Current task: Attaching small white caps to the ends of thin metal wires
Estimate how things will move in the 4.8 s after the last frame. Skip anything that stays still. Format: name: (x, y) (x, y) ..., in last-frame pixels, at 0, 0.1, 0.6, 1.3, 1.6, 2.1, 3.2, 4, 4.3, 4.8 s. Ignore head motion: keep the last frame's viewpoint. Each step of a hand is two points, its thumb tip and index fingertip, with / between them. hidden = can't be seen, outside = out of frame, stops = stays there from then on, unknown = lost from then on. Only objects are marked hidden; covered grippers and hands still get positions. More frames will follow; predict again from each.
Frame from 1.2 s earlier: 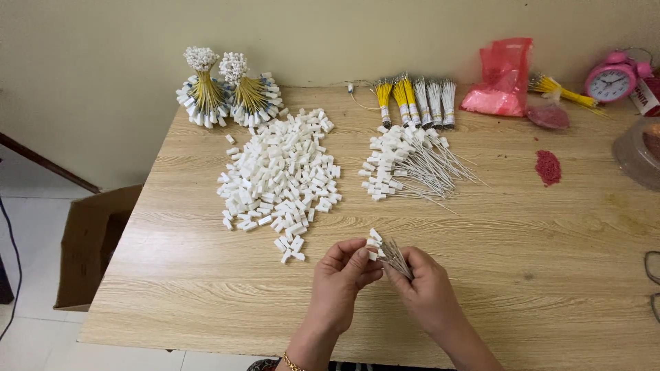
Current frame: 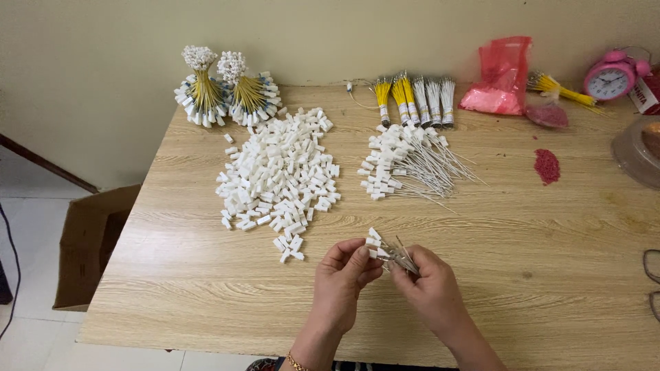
bundle of thin metal wires: (402, 260) (400, 260) (395, 261) (466, 233) (417, 246) (392, 255) (391, 255) (417, 251) (456, 240) (450, 233)
small white cap: (395, 183) (395, 183) (395, 183) (395, 183) (395, 183) (395, 183) (395, 183) (395, 183) (395, 183) (372, 187)
left hand: (365, 251)/(365, 245) (365, 251)/(366, 246) (372, 254)/(370, 249) (360, 250)/(353, 234) (307, 251)/(300, 254) (304, 251)/(310, 243) (373, 262)/(373, 262) (353, 253)/(358, 241) (349, 207)/(351, 199) (371, 185)/(370, 184)
right hand: (392, 266)/(394, 271) (392, 267)/(396, 266) (391, 269)/(391, 264) (452, 236)/(442, 229) (409, 256)/(409, 264) (384, 264)/(384, 276) (387, 264)/(388, 277) (404, 259)/(398, 246) (441, 244)/(434, 246) (433, 238)/(431, 243)

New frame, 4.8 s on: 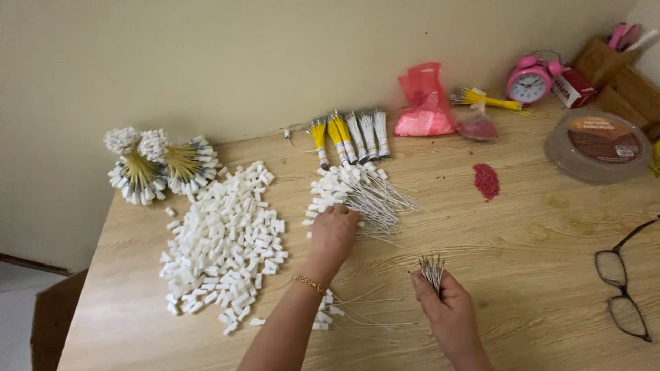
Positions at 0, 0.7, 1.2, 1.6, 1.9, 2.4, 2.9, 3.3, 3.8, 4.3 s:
bundle of thin metal wires: (432, 274) (405, 270) (375, 273) (369, 274) (367, 274) (370, 277) (383, 284) (452, 246) (385, 268) (375, 282)
small white cap: (357, 235) (327, 242) (327, 273) (326, 271) (331, 272) (345, 271) (363, 278) hidden hidden hidden
small white cap: (257, 322) (257, 322) (257, 322) (257, 322) (257, 322) (257, 322) (257, 322) (257, 322) (280, 277) (333, 297)
left hand: (355, 226)/(354, 225) (321, 241)/(331, 234) (317, 262)/(334, 264) (319, 261)/(329, 264) (327, 263)/(330, 268) (340, 261)/(343, 268) (356, 268)/(357, 277) (363, 274)/(363, 270) (293, 302)/(293, 297) (352, 289)/(356, 284)
right hand: (416, 280)/(415, 284) (389, 279)/(388, 275) (359, 279)/(386, 293) (356, 283)/(367, 286) (355, 283)/(358, 281) (364, 286)/(364, 278) (384, 292)/(381, 284) (438, 249)/(430, 242) (376, 279)/(380, 286) (366, 290)/(361, 292)

